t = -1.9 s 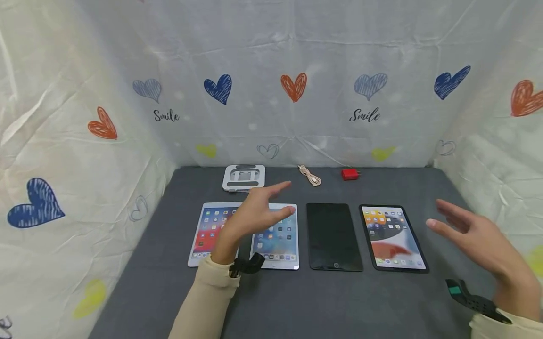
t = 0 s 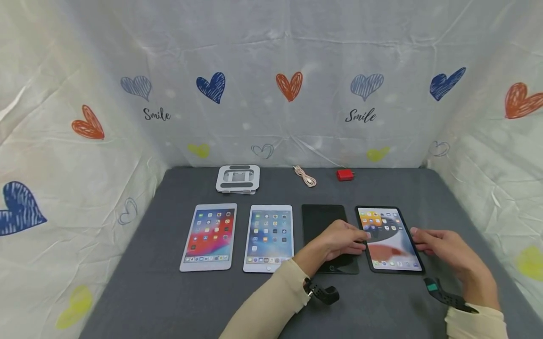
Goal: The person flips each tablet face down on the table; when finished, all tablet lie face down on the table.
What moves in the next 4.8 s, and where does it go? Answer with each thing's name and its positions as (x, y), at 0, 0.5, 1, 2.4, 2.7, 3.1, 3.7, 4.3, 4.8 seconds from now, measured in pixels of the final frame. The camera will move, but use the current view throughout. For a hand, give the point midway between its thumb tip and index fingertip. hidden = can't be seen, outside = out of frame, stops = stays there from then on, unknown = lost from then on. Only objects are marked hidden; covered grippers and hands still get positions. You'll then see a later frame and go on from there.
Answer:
gray tablet with thin black bezel: (389, 239) (402, 237) (406, 235) (380, 228) (372, 227) (369, 232) (381, 237) (390, 238) (390, 239)
left hand: (368, 237) (375, 237) (375, 218) (368, 199) (360, 201) (355, 207) (358, 217) (363, 221) (356, 222)
right hand: (413, 232) (421, 228) (434, 219) (384, 205) (381, 211) (386, 224) (403, 229) (415, 228) (421, 229)

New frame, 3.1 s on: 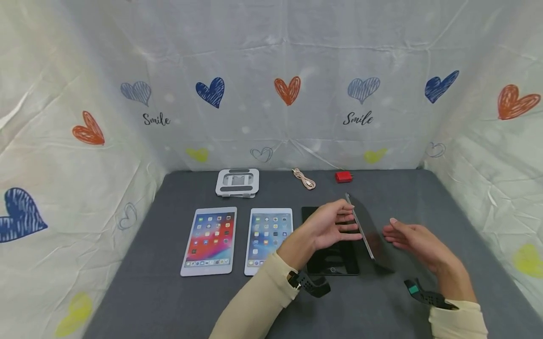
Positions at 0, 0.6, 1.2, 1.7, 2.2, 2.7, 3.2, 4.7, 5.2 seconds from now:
gray tablet with thin black bezel: (369, 233) (381, 237) (389, 238) stops
space gray tablet with dark screen: (330, 240) (330, 240) (330, 240) (330, 240) (330, 240) (330, 240) (330, 240) (353, 238) (362, 236)
left hand: (354, 208) (357, 218) (363, 222) (355, 223) (320, 212) (299, 215) (301, 227) (320, 232) (331, 219)
right hand: (386, 225) (402, 229) (413, 228) (420, 229) (409, 226) (379, 225) (356, 227) (365, 222) (382, 216)

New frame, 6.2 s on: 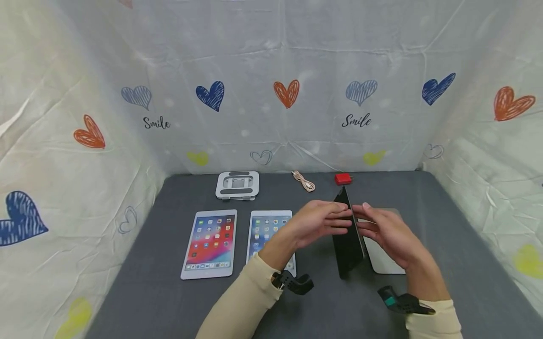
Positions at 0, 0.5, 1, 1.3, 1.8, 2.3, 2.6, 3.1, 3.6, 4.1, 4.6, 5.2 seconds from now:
space gray tablet with dark screen: (348, 234) (332, 236) (324, 234) (322, 236) (327, 238) (331, 239) stops
left hand: (345, 207) (318, 206) (304, 212) (299, 216) (301, 222) (305, 227) (307, 229) (308, 229) (282, 215) (228, 216) (226, 227) (236, 237)
right hand: (356, 206) (338, 210) (342, 219) (346, 226) (351, 226) (356, 227) (357, 227) (359, 228) (362, 224) (361, 223) (329, 227) (300, 231)

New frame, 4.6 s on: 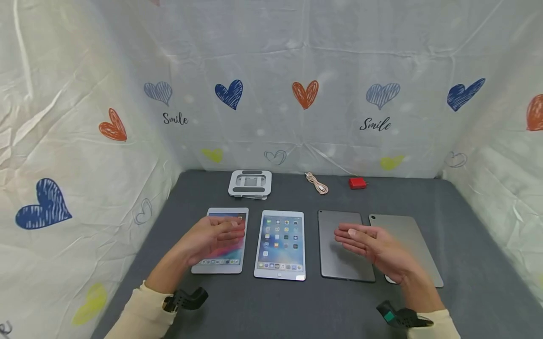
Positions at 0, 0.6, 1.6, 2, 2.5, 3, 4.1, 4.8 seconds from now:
white and gold tablet with blue wallpaper: (281, 245) (281, 245) (282, 245) (294, 243) (314, 242) (315, 239) (292, 233) (285, 233)
left hand: (238, 225) (247, 235) (256, 238) (268, 238) (282, 228) (304, 214) (286, 206) (270, 205)
right hand: (342, 231) (311, 234) (313, 231) (317, 227) (339, 224) (335, 218) (300, 209) (306, 223)

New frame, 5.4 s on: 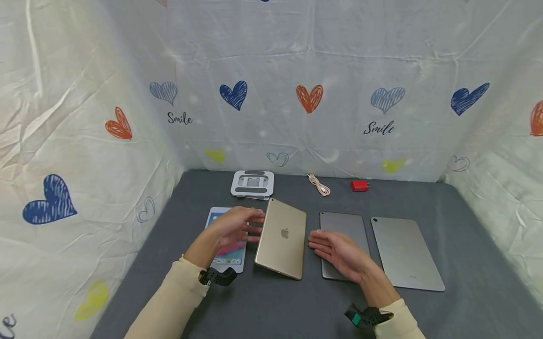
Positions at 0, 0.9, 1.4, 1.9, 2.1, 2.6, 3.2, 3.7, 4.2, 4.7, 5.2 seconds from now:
white and gold tablet with red wallpaper: (223, 240) (223, 240) (223, 240) (223, 240) (223, 240) (223, 240) (223, 240) (223, 240) (227, 240) (244, 239) (259, 237)
left hand: (262, 216) (267, 226) (270, 229) (250, 222) (235, 222) (199, 222) (187, 229) (195, 231) (200, 230) (217, 230) (232, 222)
right hand: (313, 233) (315, 233) (316, 232) (305, 222) (294, 221) (265, 223) (249, 232) (247, 233) (252, 229) (267, 223) (279, 221)

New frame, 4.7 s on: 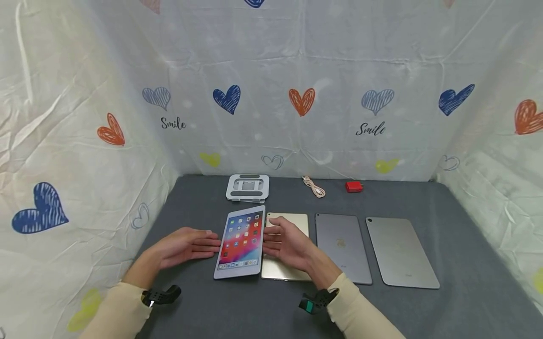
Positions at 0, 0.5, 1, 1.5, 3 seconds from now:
white and gold tablet with red wallpaper: (240, 242) (255, 240) (248, 238) (240, 235) hidden
left hand: (213, 235) (228, 226) (240, 217) (232, 209) unknown
right hand: (263, 226) (275, 223) (261, 219) (245, 217) unknown

